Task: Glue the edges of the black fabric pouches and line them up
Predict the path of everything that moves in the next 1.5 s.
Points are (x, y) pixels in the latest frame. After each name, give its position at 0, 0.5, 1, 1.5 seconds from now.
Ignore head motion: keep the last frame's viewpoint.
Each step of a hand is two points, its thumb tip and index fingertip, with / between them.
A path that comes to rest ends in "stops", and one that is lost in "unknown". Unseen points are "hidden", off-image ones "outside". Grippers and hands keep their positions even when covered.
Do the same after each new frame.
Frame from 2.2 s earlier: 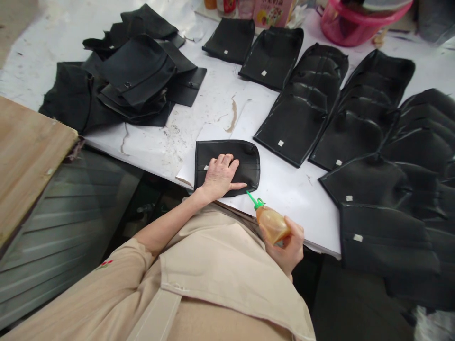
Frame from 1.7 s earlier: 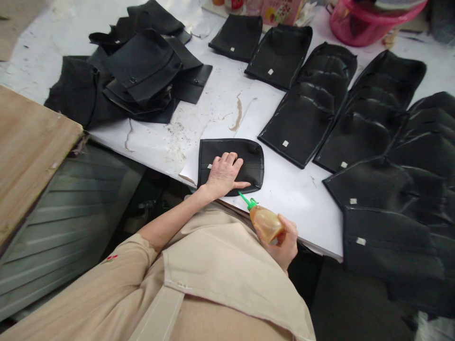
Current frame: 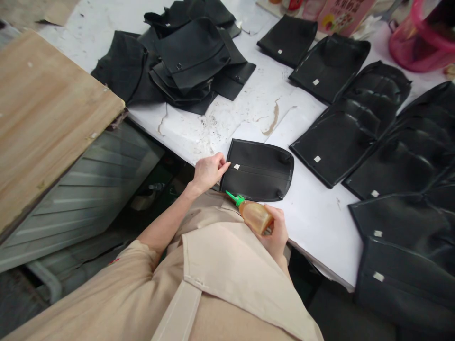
glue squeeze bottle with green nozzle: (255, 216) (252, 214) (256, 210) (290, 211)
right hand: (248, 221)/(264, 207) (245, 219)/(261, 204) (253, 214)/(266, 200) (289, 214)/(300, 204)

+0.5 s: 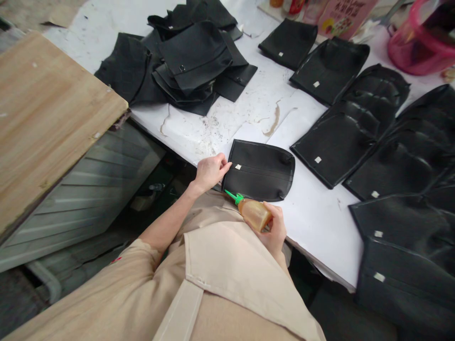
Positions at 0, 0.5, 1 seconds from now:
glue squeeze bottle with green nozzle: (254, 214) (258, 210) (291, 211)
right hand: (246, 219)/(262, 205) (254, 214)/(267, 201) (290, 214)/(301, 204)

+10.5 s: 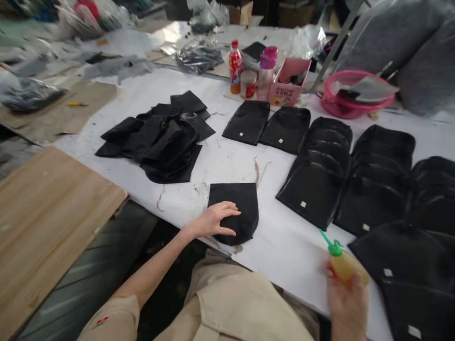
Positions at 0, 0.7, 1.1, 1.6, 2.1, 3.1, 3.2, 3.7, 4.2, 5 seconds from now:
glue squeeze bottle with green nozzle: hidden (309, 251) (316, 254) (314, 253) (313, 250) (315, 248) (312, 240) (299, 217) (299, 217) (299, 222)
black fabric pouch with white sticker: (233, 211) (233, 213) (234, 207) (233, 205) (230, 202) (239, 222) stops
left hand: (233, 231)/(239, 215) (240, 232)/(243, 232) (221, 161)/(225, 163) (237, 182)/(238, 184) (238, 189)/(237, 185) (255, 195)/(252, 194) (256, 196)/(255, 194) (260, 210)/(260, 196) stops

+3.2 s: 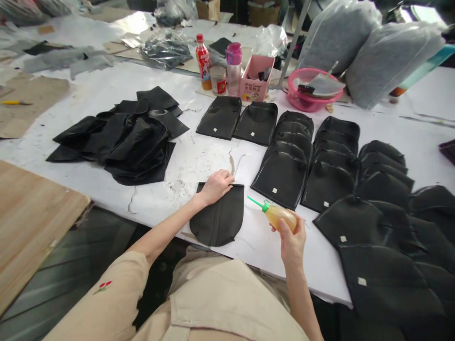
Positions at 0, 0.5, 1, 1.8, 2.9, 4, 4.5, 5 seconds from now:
glue squeeze bottle with green nozzle: (280, 219) (268, 201) (267, 200) (267, 204) (267, 205) (269, 232) (269, 233) (268, 243)
left hand: (231, 187)/(231, 185) (237, 200)/(236, 187) (237, 202)/(236, 188) (236, 202)/(236, 188) (237, 202)/(236, 187) (235, 202)/(236, 186) (232, 239)/(234, 230) (231, 237)/(231, 232)
right hand: (280, 218)/(287, 213) (263, 202)/(276, 192) (261, 201)/(272, 191) (260, 207)/(271, 195) (261, 207)/(272, 196) (262, 234)/(274, 220) (263, 236)/(275, 223) (261, 245)/(273, 230)

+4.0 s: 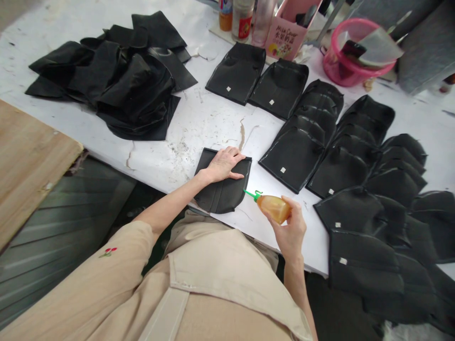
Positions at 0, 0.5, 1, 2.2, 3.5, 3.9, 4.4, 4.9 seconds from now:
glue squeeze bottle with green nozzle: (273, 208) (272, 210) (269, 218) (266, 227) (274, 226) (271, 225) (270, 228) (269, 228)
left hand: (240, 175)/(243, 159) (233, 209)/(236, 202) (232, 207)/(232, 203) (230, 205)/(233, 203) (243, 194)/(241, 189) (243, 195)/(241, 189) (237, 199)/(243, 189) (238, 197)/(244, 186)
right hand: (266, 209)/(280, 199) (267, 212)/(280, 201) (263, 220)/(277, 207) (262, 231)/(274, 218) (268, 228)/(284, 221) (265, 227)/(281, 220) (264, 231)/(280, 222) (262, 231)/(278, 222)

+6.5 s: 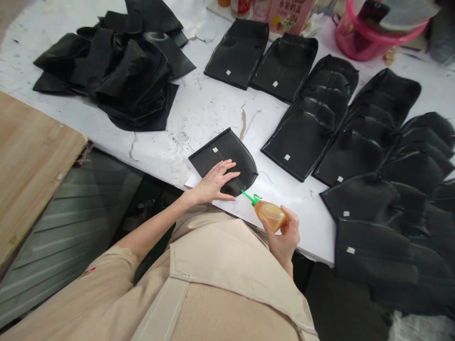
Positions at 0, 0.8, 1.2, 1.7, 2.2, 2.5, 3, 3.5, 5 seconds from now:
glue squeeze bottle with green nozzle: (269, 215) (261, 219) (257, 219) (255, 213) (273, 216) (282, 211) (279, 214) (286, 216) (269, 212)
left hand: (233, 197)/(239, 175) (228, 199)/(237, 176) (224, 198)/(237, 176) (224, 198)/(236, 176) (226, 197)/(236, 175) (229, 196)/(237, 174) (231, 195)/(237, 173) (239, 191)/(239, 168) (238, 186)/(238, 165)
right hand: (263, 218)/(279, 209) (254, 223)/(270, 211) (250, 222)/(266, 210) (249, 217)/(263, 205) (269, 218)/(282, 208) (276, 211)/(293, 204) (276, 214)/(290, 206) (281, 217)/(299, 210) (267, 215)/(280, 207)

